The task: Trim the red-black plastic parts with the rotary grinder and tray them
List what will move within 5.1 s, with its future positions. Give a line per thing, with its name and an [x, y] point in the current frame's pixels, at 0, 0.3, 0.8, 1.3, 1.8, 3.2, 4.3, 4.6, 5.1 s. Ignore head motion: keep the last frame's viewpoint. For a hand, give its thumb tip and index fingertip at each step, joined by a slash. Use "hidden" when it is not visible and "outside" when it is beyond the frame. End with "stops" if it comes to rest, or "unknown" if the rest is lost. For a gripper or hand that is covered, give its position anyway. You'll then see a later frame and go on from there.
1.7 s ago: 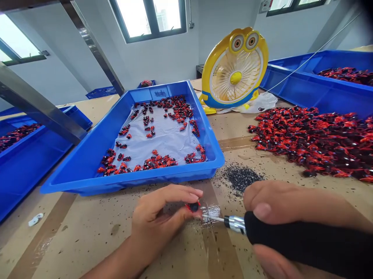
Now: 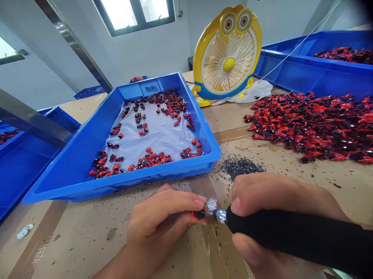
black rotary grinder handpiece: [283, 232] [282, 233] [282, 236] [280, 239] [278, 240] [319, 213] [295, 222] [299, 223] [294, 222]
red-black plastic part: [199, 214] [199, 214] [200, 215] [200, 214] [201, 213] hidden [195, 205] [195, 204] [199, 206]
left hand: [206, 215]/[207, 209] [206, 216]/[205, 210] [206, 216]/[205, 210] [207, 213]/[204, 209] [209, 215]/[205, 211] [187, 192]/[192, 198] [205, 210]/[206, 192] [208, 210]/[207, 193] [211, 210]/[211, 196]
right hand: [226, 227]/[238, 218] [221, 227]/[235, 219] [224, 245]/[241, 226] [223, 245]/[237, 227] [209, 245]/[228, 214] [219, 226]/[251, 182] [240, 215]/[257, 207] [247, 212]/[269, 203] [236, 219]/[257, 208]

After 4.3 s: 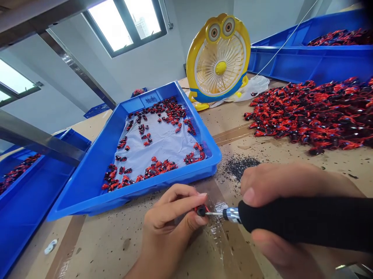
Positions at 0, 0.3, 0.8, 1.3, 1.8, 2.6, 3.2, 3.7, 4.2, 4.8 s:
black rotary grinder handpiece: [291, 220] [293, 221] [291, 220] [279, 223] [273, 228] [276, 224] [290, 212] [295, 212] [284, 213] [273, 213]
red-black plastic part: [200, 210] [201, 209] [205, 210] [207, 211] [209, 214] [208, 212] [202, 209] stops
left hand: [211, 214]/[209, 197] [213, 214]/[210, 197] [217, 214]/[215, 200] [218, 216]/[218, 201] [218, 214]/[219, 207] [214, 214]/[215, 206] [205, 209]/[206, 202] [204, 206]/[206, 203] [209, 211]/[211, 199] [209, 212]/[211, 195]
right hand: [240, 217]/[254, 208] [246, 214]/[262, 203] [237, 221]/[254, 209] [236, 212]/[239, 206] [204, 243]/[229, 215] [215, 221]/[230, 211] [197, 230]/[221, 187] [207, 220]/[226, 186] [226, 214]/[239, 200] [209, 220]/[221, 187]

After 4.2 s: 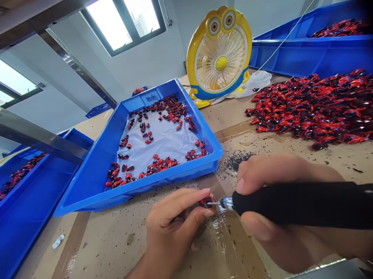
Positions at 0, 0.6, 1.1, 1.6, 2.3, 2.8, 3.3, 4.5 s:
black rotary grinder handpiece: [286, 204] [275, 205] [271, 204] [279, 203] [297, 202] [293, 202] hidden [278, 199]
left hand: [210, 206]/[213, 194] [210, 206]/[212, 190] [212, 209]/[216, 195] [210, 205]/[215, 197] [214, 203]/[206, 202] [218, 207]/[205, 203] [214, 205]/[210, 197] [211, 206]/[211, 199]
right hand: [227, 207]/[240, 193] [211, 212]/[222, 181] [235, 201]/[231, 195] unknown

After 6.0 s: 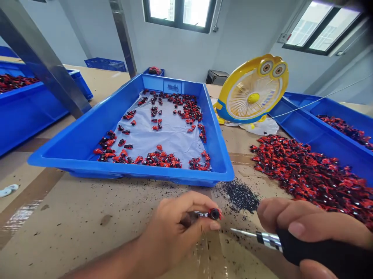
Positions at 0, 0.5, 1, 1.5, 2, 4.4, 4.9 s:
black rotary grinder handpiece: [323, 256] [325, 255] [330, 258] [324, 261] [312, 261] hidden [322, 255]
red-black plastic part: [213, 214] [217, 222] [214, 220] [214, 221] [215, 223] [209, 215] [211, 221]
left hand: [215, 220]/[218, 214] [216, 224]/[224, 223] [212, 222]/[223, 216] [213, 221]/[222, 216] [214, 222]/[224, 220] [208, 219]/[211, 213] [211, 223]/[217, 214]
right hand: [305, 251]/[295, 233] [293, 248]/[292, 235] [284, 247]/[291, 239] [263, 250]/[277, 236] [246, 250]/[269, 227] unknown

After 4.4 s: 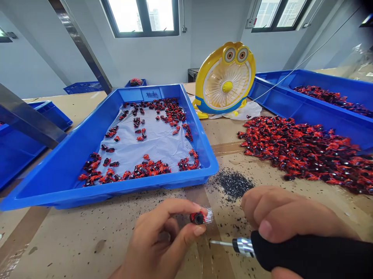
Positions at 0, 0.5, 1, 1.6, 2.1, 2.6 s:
black rotary grinder handpiece: hidden [291, 236] [283, 252] [283, 257] [284, 258] [290, 257]
red-black plastic part: [198, 218] [201, 223] stops
left hand: [198, 222]/[199, 215] [203, 226]/[205, 215] [199, 227]/[204, 217] [201, 227]/[206, 217] stops

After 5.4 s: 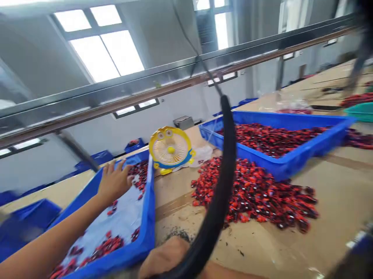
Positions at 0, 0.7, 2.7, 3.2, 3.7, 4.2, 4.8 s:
black rotary grinder handpiece: [178, 272] [176, 278] outside outside outside outside outside
left hand: [136, 174]/[134, 166] [145, 195]/[144, 189] outside outside outside outside outside
right hand: outside outside/[150, 278] outside outside outside outside outside

